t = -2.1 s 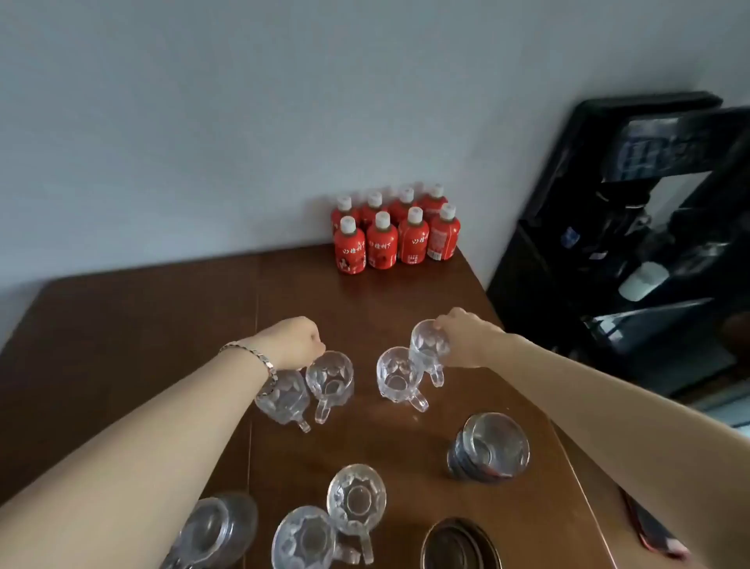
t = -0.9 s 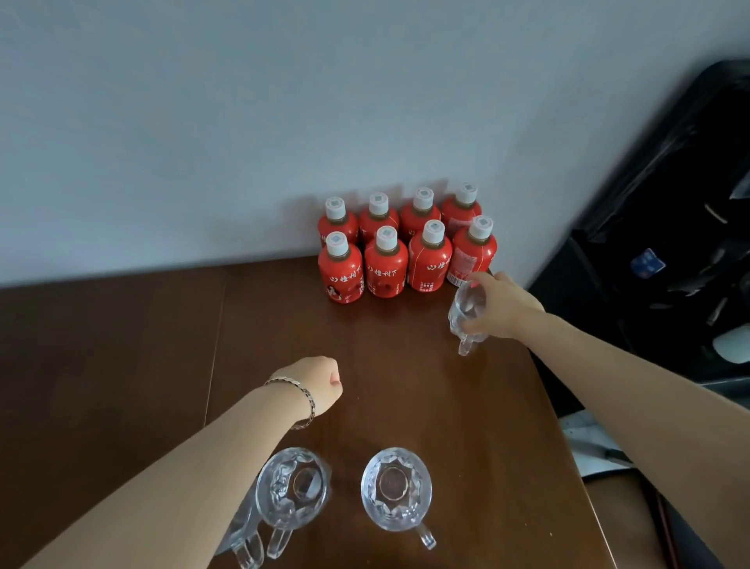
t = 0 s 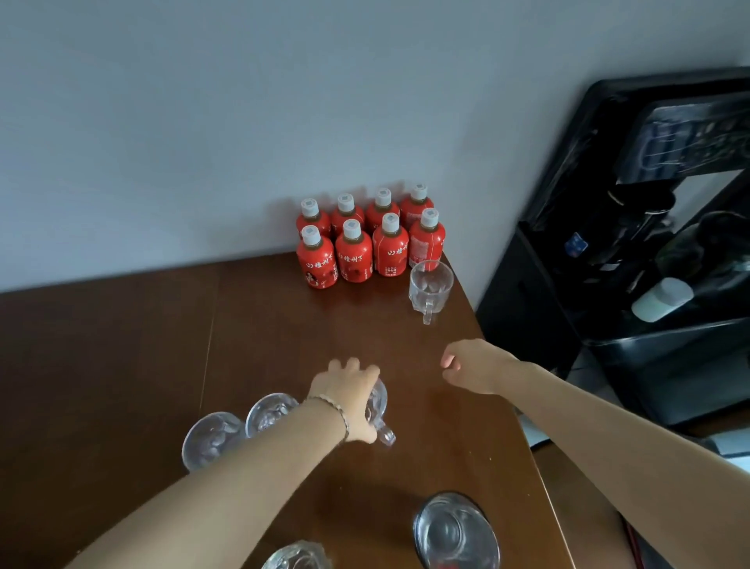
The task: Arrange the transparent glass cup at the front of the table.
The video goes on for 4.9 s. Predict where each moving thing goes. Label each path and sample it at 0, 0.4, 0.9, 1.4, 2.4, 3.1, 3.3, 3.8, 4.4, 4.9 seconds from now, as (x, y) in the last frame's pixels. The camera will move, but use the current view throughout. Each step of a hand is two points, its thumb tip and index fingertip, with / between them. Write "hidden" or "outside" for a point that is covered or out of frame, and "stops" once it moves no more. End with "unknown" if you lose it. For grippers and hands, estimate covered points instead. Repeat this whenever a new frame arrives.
clear faceted glass mug: (370, 401) (378, 301) (382, 289) stops
clear faceted glass mug: (272, 417) (272, 417) (272, 417) (277, 424) (316, 299) stops
clear faceted glass mug: (214, 442) (214, 442) (214, 442) (214, 442) (214, 442) (214, 442) (214, 442) (213, 433) (249, 311) (252, 311)
left hand: (373, 429)/(375, 369) (384, 323)/(380, 280) (382, 308)/(381, 264) (273, 426)/(262, 384) (321, 318)/(310, 279) (222, 361)/(220, 364) (143, 425)/(142, 434) (133, 432)/(140, 442) (164, 377)/(170, 384) (150, 405)/(150, 420)
right hand: (444, 369)/(442, 365) (455, 344)/(452, 342) (446, 346)/(441, 345) (381, 375)/(380, 369) (378, 357)/(378, 353) (341, 397)/(345, 390) (280, 430)/(292, 411) (199, 461)/(216, 402) (236, 324)/(256, 287) (243, 374)/(260, 345)

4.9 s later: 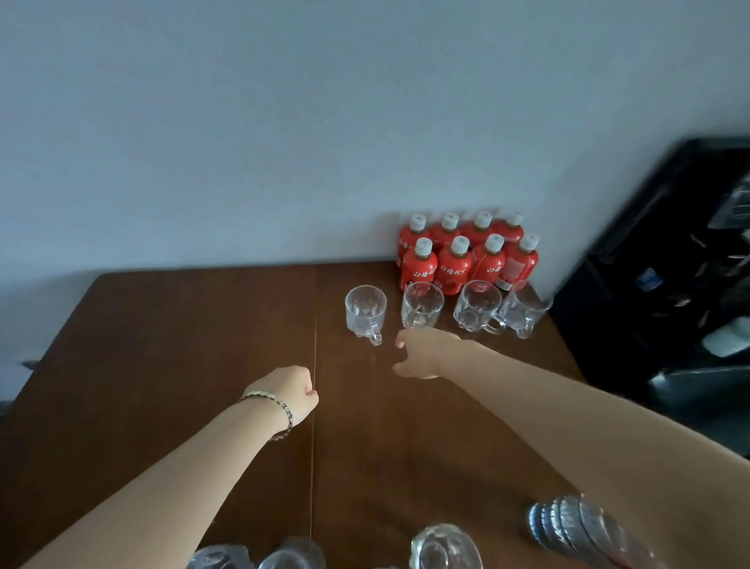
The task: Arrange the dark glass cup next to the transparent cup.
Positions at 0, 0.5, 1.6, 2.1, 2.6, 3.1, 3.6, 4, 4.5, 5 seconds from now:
clear tumbler with red print: (612, 535) (601, 514) (348, 344) (309, 312) stops
dark ribbed glass tumbler: (574, 527) (574, 527) (574, 527) (574, 527) (574, 527) (586, 519) (595, 503) (569, 385) (538, 345) (547, 348)
left hand: (312, 383)/(309, 398) (668, 560)/(630, 455) (379, 353)/(352, 310) (328, 314)/(307, 286) (361, 378)/(352, 375) (484, 487)/(467, 479) (466, 474)/(457, 474) (433, 423)/(428, 425) (408, 410)/(405, 414) (474, 459)/(470, 461)
right hand: (394, 364)/(397, 340) (664, 455)/(661, 445) (466, 379)/(461, 370) (407, 357)/(405, 353) (451, 392)/(447, 384) (584, 560)/(567, 459) (619, 559)/(588, 461) (570, 393)/(573, 341) (530, 350)/(552, 317) (590, 432)/(585, 415)

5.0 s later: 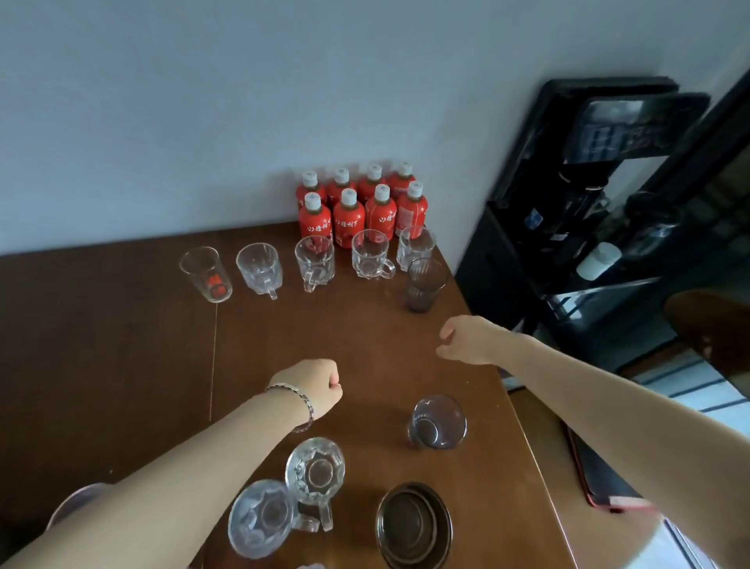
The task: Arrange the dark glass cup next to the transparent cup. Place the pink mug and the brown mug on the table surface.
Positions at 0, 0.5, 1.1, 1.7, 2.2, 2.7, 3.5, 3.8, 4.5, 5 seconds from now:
dark ribbed glass tumbler: (436, 422) (436, 419) (375, 292) (381, 280) stops
yellowish faceted glass mug: (315, 470) (315, 470) (315, 470) (315, 470) (315, 470) (314, 472) (325, 309) (324, 303) stops
jar-shaped glass mug: (184, 505) (184, 505) (184, 505) (184, 505) (184, 505) (184, 505) (184, 505) (184, 505) (189, 501) (194, 484)
left hand: (335, 378)/(336, 382) (452, 455)/(444, 385) (393, 308)/(370, 267) (392, 295)/(371, 259) (241, 408)/(240, 398) (141, 459)/(152, 441) (196, 353)/(204, 350) (194, 355)/(200, 354) (179, 531)/(180, 464) (195, 493)/(187, 443)
right hand: (438, 345)/(443, 334) (503, 404)/(502, 398) (463, 348)/(462, 347) (456, 352)/(455, 352) (365, 411)/(364, 394) (298, 509)/(302, 443) (316, 326)/(315, 282) (317, 316)/(306, 277) (301, 431)/(305, 413) (325, 424)/(328, 409)

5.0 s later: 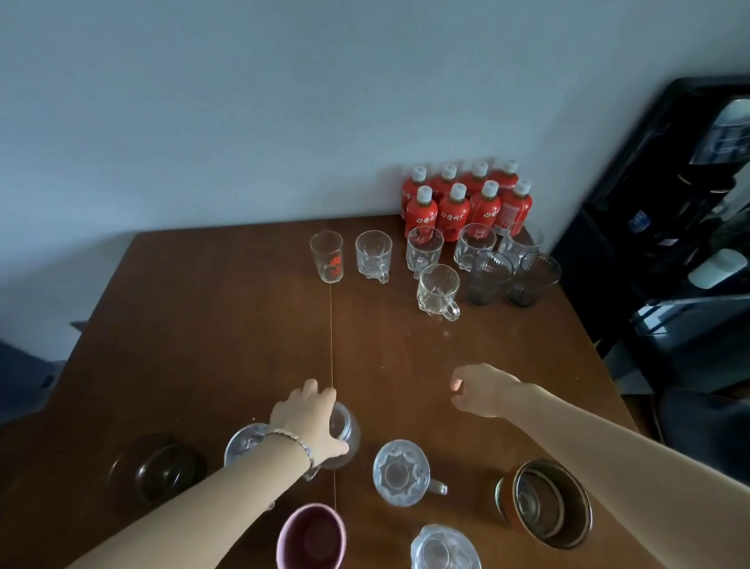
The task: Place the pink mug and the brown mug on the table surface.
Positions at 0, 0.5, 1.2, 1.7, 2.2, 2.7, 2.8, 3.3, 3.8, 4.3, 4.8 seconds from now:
jar-shaped glass mug: (333, 435) (390, 298) stops
clear faceted glass mug: (248, 446) (248, 446) (248, 446) (248, 446) (281, 407) (326, 293) stops
pink ceramic mug: (311, 539) (311, 539) (311, 539) (311, 539) (311, 539) (311, 539) (311, 539) (311, 539) (309, 549) (351, 431) (546, 325)
left hand: (348, 439)/(333, 397) (404, 300)/(389, 273) (345, 320)/(339, 324) (183, 384)/(185, 386) (198, 367)/(202, 371) (216, 343)/(223, 347) (214, 344)/(222, 348) (232, 363)/(239, 366) (264, 431)/(271, 428) (262, 415)/(270, 417) (367, 355)/(370, 360)
right hand: (453, 395)/(449, 384) (465, 351)/(461, 346) (446, 369)/(442, 362) (255, 476)/(276, 412) (259, 426)/(281, 371) (309, 306)/(324, 273) (309, 306)/(326, 274) (328, 362)/(333, 338) outside/(297, 496) (337, 477)/(343, 392) (542, 351)/(540, 292)

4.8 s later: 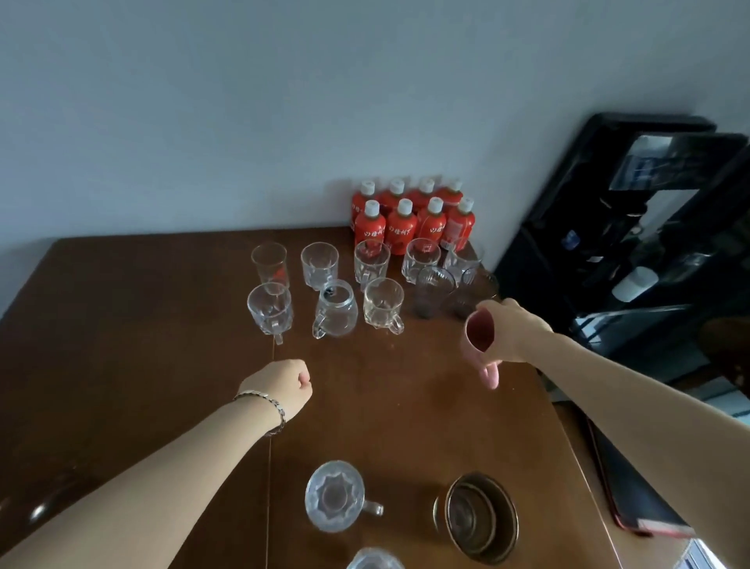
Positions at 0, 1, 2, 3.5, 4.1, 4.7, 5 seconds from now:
clear faceted glass mug: (335, 495) (335, 495) (335, 495) (441, 346) stops
brown glass cup with orange sleeve: (478, 516) (478, 516) (478, 516) (478, 516) (473, 515) (434, 460) (368, 361)
left hand: (304, 373)/(307, 378) (317, 404)/(318, 406) (328, 408)/(329, 410) (454, 358)/(446, 320) (507, 493)/(476, 440) (472, 493)/(427, 422) (395, 383)/(357, 334)
right hand: (475, 364)/(476, 307) (476, 344)/(494, 335) (510, 342)/(512, 358) (546, 368)/(537, 373) (525, 397)/(519, 397) (504, 432)/(497, 428) (480, 417)/(473, 415)

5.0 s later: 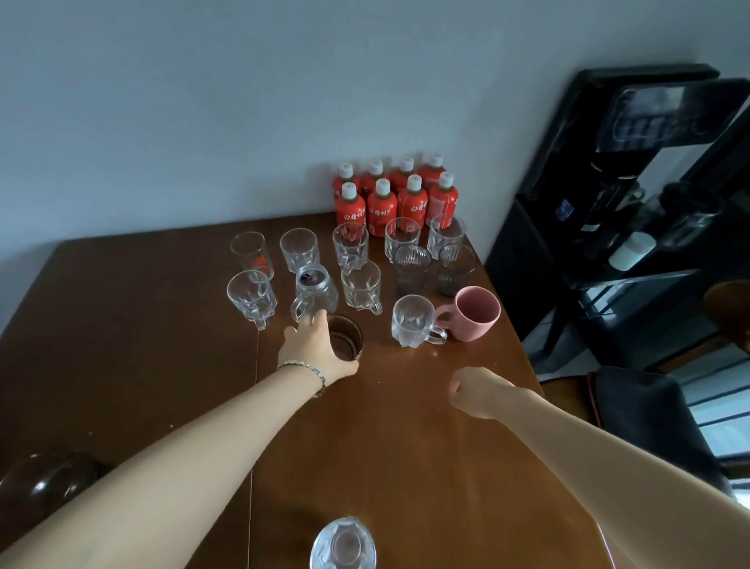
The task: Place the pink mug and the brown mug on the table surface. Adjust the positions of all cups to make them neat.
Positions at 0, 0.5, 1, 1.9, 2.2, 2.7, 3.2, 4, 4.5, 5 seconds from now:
brown glass cup with orange sleeve: (340, 340) (362, 319) stops
clear faceted glass mug: (343, 546) (343, 546) (343, 546) (353, 534) (312, 410) (305, 339) stops
smoky brown glass cup: (47, 485) (47, 485) (47, 485) (47, 485) (47, 485) (47, 485) (47, 485) (82, 463) (236, 347) (252, 345)
left hand: (361, 360)/(326, 314) (380, 331)/(347, 291) (275, 431)/(274, 439) (154, 541)/(162, 539) (155, 465)/(167, 465) (175, 409)/(185, 412) (161, 406)/(172, 407) (66, 501)/(63, 429) (228, 373)/(229, 318) (254, 363)/(244, 316)
right hand: (452, 390)/(449, 390) (448, 383)/(446, 383) (418, 401)/(416, 399) outside/(340, 516) (278, 447)/(300, 391) (289, 354)/(293, 307) (269, 353)/(278, 320) (259, 449)/(275, 436) (331, 424)/(338, 421) (343, 418)/(351, 417)

